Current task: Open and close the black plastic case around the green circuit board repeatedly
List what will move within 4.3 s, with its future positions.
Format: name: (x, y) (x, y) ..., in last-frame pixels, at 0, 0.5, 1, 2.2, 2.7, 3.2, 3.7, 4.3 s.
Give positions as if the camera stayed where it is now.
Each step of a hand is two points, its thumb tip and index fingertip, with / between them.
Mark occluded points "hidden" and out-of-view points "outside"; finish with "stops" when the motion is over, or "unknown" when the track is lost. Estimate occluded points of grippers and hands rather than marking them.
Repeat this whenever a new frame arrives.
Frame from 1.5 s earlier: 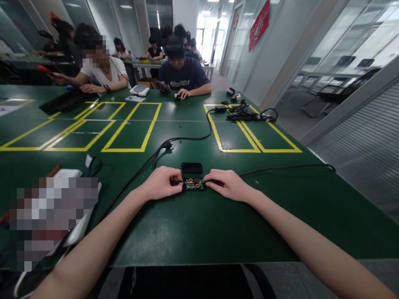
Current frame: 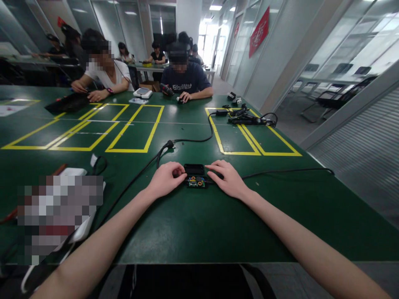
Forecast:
black plastic case lid: (195, 169) (196, 171) (196, 173) (197, 179) (197, 179) (198, 181) (200, 183) (199, 185)
left hand: (184, 175)/(183, 176) (186, 174)/(185, 173) (186, 173)/(185, 173) (188, 174)/(188, 175) (190, 189)/(192, 181) (195, 188)/(196, 184) (198, 191)/(194, 186) (199, 192)/(197, 183)
right hand: (207, 173)/(202, 171) (205, 173)/(207, 174) (206, 174)/(208, 174) (209, 182)/(204, 179) (206, 192)/(204, 181) (202, 187)/(200, 182) (200, 191)/(202, 184) (203, 192)/(200, 183)

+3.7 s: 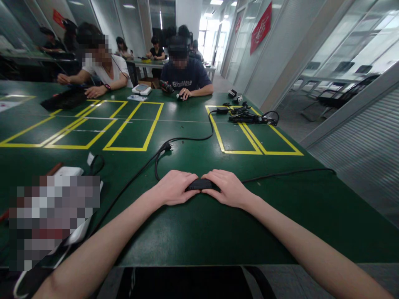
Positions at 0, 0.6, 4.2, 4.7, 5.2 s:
black plastic case lid: (201, 183) (200, 185) (292, 151) stops
black plastic case base: (201, 188) (200, 190) (282, 155) (279, 155) (275, 154)
right hand: (201, 190)/(202, 183) (204, 192)/(200, 182) (289, 152)/(300, 149) unknown

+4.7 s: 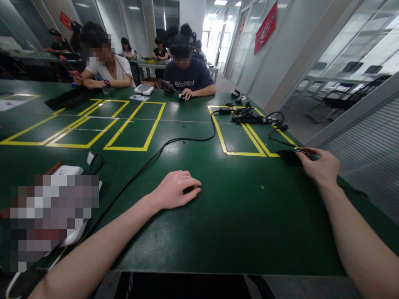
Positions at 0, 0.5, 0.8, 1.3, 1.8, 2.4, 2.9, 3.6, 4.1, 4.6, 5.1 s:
green circuit board with black cables: (293, 155) (294, 154) (255, 152) (197, 195) (198, 187) (196, 183) (198, 180) (198, 192) (199, 188) (198, 189) (199, 185)
black plastic case lid: (298, 155) (298, 156) (259, 153) (196, 187) (199, 178) (199, 172) stops
black plastic case base: (284, 157) (280, 156) (246, 158) (195, 210) (196, 202) (198, 198) (198, 198) (198, 198) (199, 193) (198, 194) (199, 189)
left hand: (200, 189)/(201, 189) (199, 189)/(201, 190) (200, 189)/(201, 189) (204, 201)/(201, 187) (198, 195)/(201, 178) (200, 191)/(198, 177) (183, 181)/(185, 181) (183, 194)/(181, 193) (182, 187)/(180, 190) (184, 186)/(183, 190) (186, 184)/(185, 189)

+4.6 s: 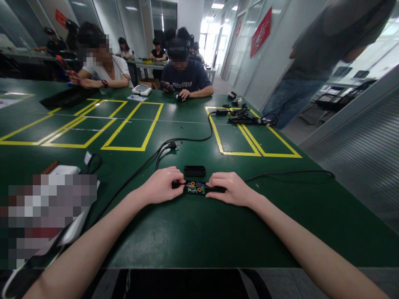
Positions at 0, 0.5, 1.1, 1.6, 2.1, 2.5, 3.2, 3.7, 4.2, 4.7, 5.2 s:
black plastic case lid: (195, 171) (195, 171) (196, 171) (196, 172) (196, 173) (196, 174) (196, 176) (196, 175) (196, 182) stops
left hand: (182, 186)/(181, 190) (183, 184)/(182, 188) (183, 175)/(185, 175) (185, 172)/(186, 172) (182, 172)/(184, 174) (181, 172)/(183, 174) (180, 171)/(184, 173) (180, 171)/(184, 173) (181, 172)/(184, 174) (193, 183)/(192, 173) (192, 194)/(196, 182)
right hand: (206, 195)/(209, 191) (205, 189)/(207, 189) (207, 172)/(207, 172) (205, 175)/(207, 175) (205, 175)/(208, 177) (205, 175)/(207, 176) (206, 176)/(208, 176) (209, 177)/(208, 177) (210, 173)/(206, 170) (206, 184)/(201, 180) (201, 196)/(196, 181)

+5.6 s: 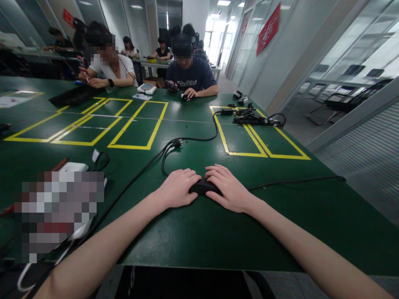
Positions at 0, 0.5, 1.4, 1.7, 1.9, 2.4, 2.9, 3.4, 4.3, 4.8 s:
black plastic case lid: (203, 186) (205, 191) (204, 185) (203, 186) (204, 189) (205, 190) (208, 183) (280, 131) (284, 152) (288, 150)
black plastic case base: (203, 192) (205, 196) (204, 190) (203, 191) (204, 194) (205, 194) (208, 187) (277, 135) (282, 156) (281, 155)
left hand: (194, 192)/(198, 185) (199, 198)/(194, 196) (201, 191)/(202, 179) (202, 191)/(203, 177) (200, 194)/(203, 182) (201, 193)/(203, 182) (203, 189)/(204, 175) (203, 189)/(205, 178) (201, 190)/(202, 186) (201, 192)/(203, 188)
right hand: (204, 194)/(202, 186) (204, 198)/(206, 191) (205, 191)/(201, 180) (208, 190)/(202, 181) (207, 194)/(201, 186) (207, 197)/(202, 187) (208, 187)/(209, 186) (284, 133)/(291, 139) (280, 156)/(283, 154) (292, 151)/(288, 155)

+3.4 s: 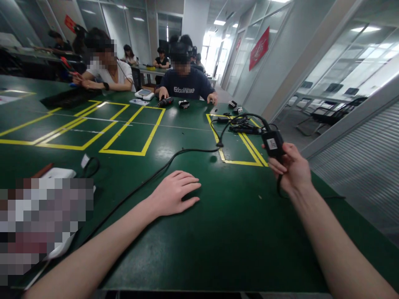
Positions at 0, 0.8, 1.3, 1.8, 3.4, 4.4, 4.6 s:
green circuit board with black cables: hidden hidden hidden hidden (281, 161) (202, 207) (203, 203)
black plastic case lid: (275, 142) (278, 161) (282, 160) hidden (285, 162) (200, 200) (199, 191)
black plastic case base: (272, 145) (277, 166) (276, 165) hidden (273, 163) (201, 225) (200, 217)
left hand: (199, 199)/(201, 188) (197, 200)/(198, 195) (197, 202)/(199, 197) (197, 202)/(198, 198) (197, 201)/(198, 198) (202, 228)/(193, 204) (195, 208)/(197, 197)
right hand: (279, 144)/(285, 150) (274, 166)/(278, 163) (286, 161)/(282, 164) unknown

